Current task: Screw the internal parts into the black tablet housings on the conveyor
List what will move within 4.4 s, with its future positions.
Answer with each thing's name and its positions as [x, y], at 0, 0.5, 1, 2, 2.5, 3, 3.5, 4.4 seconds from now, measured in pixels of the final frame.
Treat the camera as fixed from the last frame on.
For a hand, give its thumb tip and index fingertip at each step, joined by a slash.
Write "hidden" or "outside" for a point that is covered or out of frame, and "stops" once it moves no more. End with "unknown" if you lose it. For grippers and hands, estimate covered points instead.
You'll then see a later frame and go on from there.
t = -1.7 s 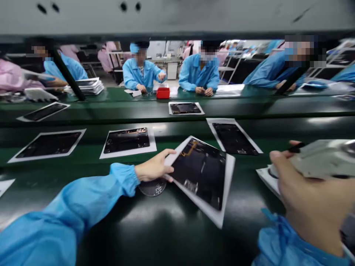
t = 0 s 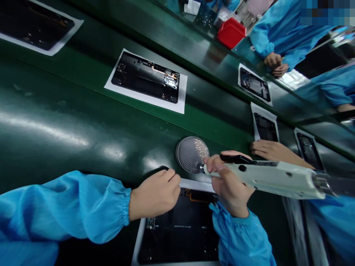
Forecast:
white electric screwdriver: [265, 177] [294, 235] [276, 221] [264, 220] [287, 206] [271, 186] [265, 181] [263, 221]
left hand: [173, 190]/[171, 190] [182, 188]/[180, 187] [184, 188]/[178, 187] [183, 199]/[177, 196] [185, 204]/[188, 193] [185, 205]/[188, 194] [186, 204]/[188, 194] [185, 215]/[189, 189]
right hand: [219, 163]/[228, 154] [226, 200]/[235, 190] [218, 196]/[224, 185] [210, 194]/[216, 189] [237, 182]/[252, 173] [219, 170]/[233, 161] [216, 166]/[228, 160] [211, 199]/[221, 189]

